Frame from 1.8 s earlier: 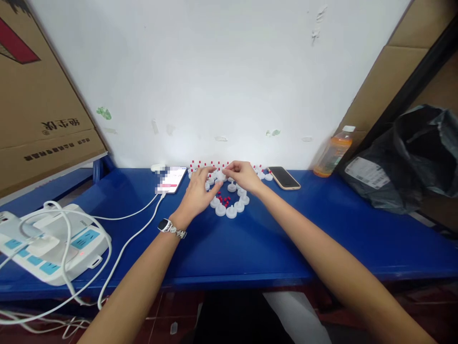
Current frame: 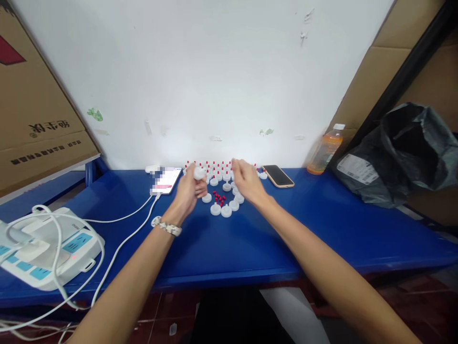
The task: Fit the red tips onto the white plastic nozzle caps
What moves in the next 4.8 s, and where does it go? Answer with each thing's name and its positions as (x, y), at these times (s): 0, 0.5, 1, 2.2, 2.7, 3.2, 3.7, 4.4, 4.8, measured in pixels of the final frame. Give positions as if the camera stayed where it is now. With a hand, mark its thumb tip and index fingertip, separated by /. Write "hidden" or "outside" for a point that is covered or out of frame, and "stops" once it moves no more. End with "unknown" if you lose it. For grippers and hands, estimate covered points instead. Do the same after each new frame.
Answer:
white nozzle cap with red tip: (200, 173) (215, 180) (220, 186) hidden hidden hidden hidden hidden hidden
white nozzle cap with red tip: hidden hidden hidden hidden hidden (201, 182) (214, 175) (213, 177) (203, 177)
left hand: (199, 162)/(206, 182) (221, 184)/(220, 179) (210, 193)/(207, 198) (207, 194)/(205, 196) (201, 183)/(203, 179) (193, 183)/(199, 175) (215, 181)/(214, 170) (212, 168)/(213, 186) (208, 178)/(203, 174)
right hand: (232, 162)/(237, 177) (221, 177)/(220, 181) (224, 183)/(224, 183) (223, 183)/(221, 185) (221, 182)/(221, 184) (201, 184)/(208, 182) (219, 169)/(223, 177) (218, 169)/(226, 183) (226, 187)/(232, 193)

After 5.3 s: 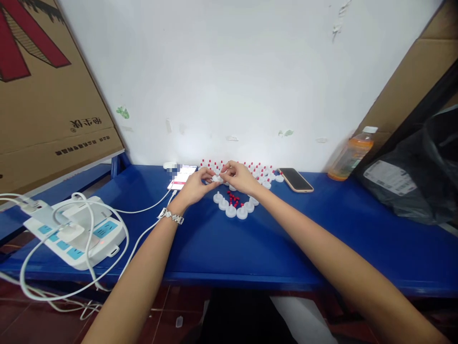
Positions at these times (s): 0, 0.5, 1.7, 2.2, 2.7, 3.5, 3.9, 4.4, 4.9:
white nozzle cap with red tip: hidden hidden (234, 175) (219, 174) (227, 177) hidden hidden hidden hidden
white nozzle cap with red tip: hidden hidden hidden hidden hidden hidden (223, 173) (239, 177) (215, 169)
left hand: (222, 183)/(216, 178) (212, 181)/(213, 182) (238, 181)/(236, 170) (221, 167)/(220, 174) (229, 182)/(227, 177) (213, 182)/(217, 183) (227, 184)/(224, 168) (242, 184)/(242, 173) (216, 160)/(221, 175)
right hand: (221, 177)/(222, 175) (218, 183)/(218, 184) (240, 163)/(244, 182) (242, 174)/(251, 186) (231, 172)/(234, 174) (218, 174)/(220, 171) (226, 165)/(230, 172) (244, 167)/(247, 184) (260, 160)/(263, 177)

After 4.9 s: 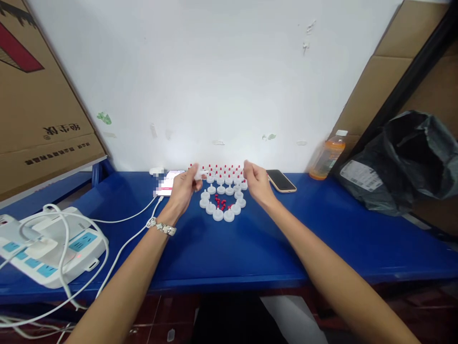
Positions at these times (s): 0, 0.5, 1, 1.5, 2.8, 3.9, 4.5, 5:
white nozzle cap with red tip: (199, 174) (219, 187) (224, 178) hidden hidden hidden hidden hidden
left hand: (200, 165)/(206, 180) (222, 192)/(220, 182) (212, 185)/(211, 182) (214, 188)/(213, 188) (211, 186)/(211, 188) (225, 189)/(224, 178) (220, 174)/(221, 183) (220, 178)/(212, 188)
right hand: (242, 164)/(246, 181) (223, 181)/(225, 184) (227, 175)/(226, 175) (221, 180)/(219, 181) (222, 183)/(218, 183) (224, 175)/(229, 182) (227, 168)/(231, 184) (222, 172)/(227, 187)

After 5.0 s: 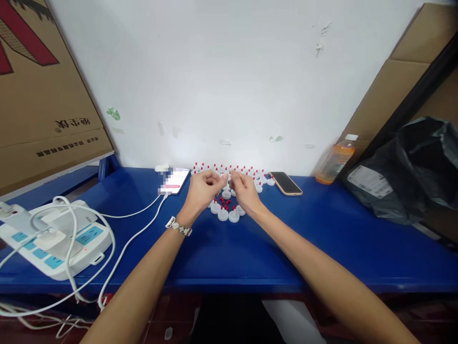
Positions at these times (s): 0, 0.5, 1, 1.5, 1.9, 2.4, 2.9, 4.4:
left hand: (229, 177)/(220, 187) (238, 192)/(242, 181) (227, 181)/(227, 178) (219, 179)/(213, 169) (208, 177)/(207, 177) (210, 178)/(209, 179) (223, 185)/(220, 171) (226, 187)/(223, 178)
right hand: (231, 171)/(235, 187) (230, 177)/(237, 187) (235, 195)/(240, 199) (224, 172)/(225, 173) (215, 178)/(215, 178) (214, 174)/(216, 170) (224, 170)/(228, 173) (225, 178)/(227, 179)

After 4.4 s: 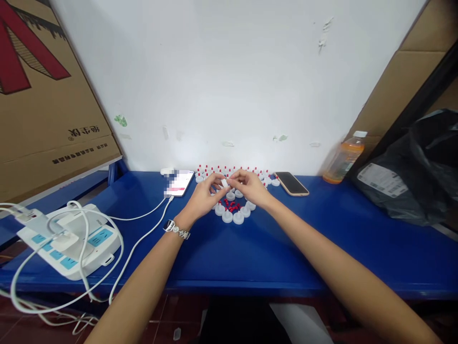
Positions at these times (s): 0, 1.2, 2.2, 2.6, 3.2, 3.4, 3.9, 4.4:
white nozzle cap with red tip: hidden hidden (230, 183) (234, 182) (225, 187) (223, 178) (216, 188) hidden
left hand: (229, 188)/(227, 180) (221, 185)/(220, 187) (231, 189)/(231, 177) (238, 188)/(240, 178) (229, 191)/(229, 183) (221, 185)/(219, 177) (198, 190)/(201, 189) (204, 189)/(201, 180)
right hand: (228, 180)/(230, 181) (233, 181)/(229, 182) (234, 174)/(237, 184) (238, 171)/(242, 188) (232, 183)/(234, 187) (226, 176)/(229, 178) (215, 184)/(216, 185) (207, 177)/(210, 178)

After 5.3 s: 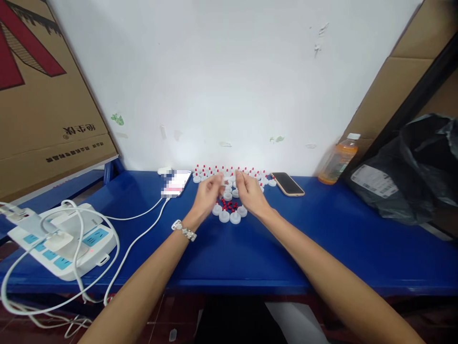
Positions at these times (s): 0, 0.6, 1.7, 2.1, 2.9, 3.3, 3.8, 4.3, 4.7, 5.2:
white nozzle cap with red tip: hidden hidden hidden (211, 178) (232, 182) (230, 183) (226, 184) (223, 185) (219, 180) (214, 184)
left hand: (219, 172)/(223, 186) (222, 193)/(223, 184) (199, 192)/(203, 184) (217, 187)/(211, 174) (232, 179)/(228, 192) (230, 180)/(224, 191) (234, 192)/(240, 178) (226, 189)/(228, 181) (222, 188)/(218, 174) (207, 192)/(210, 187)
right hand: (239, 170)/(243, 185) (227, 181)/(227, 183) (202, 175)/(205, 174) (214, 173)/(220, 179) (236, 176)/(241, 191) (232, 176)/(239, 193) (230, 178)/(243, 190) (235, 191)/(240, 197) (223, 177)/(225, 180) (212, 181)/(213, 183)

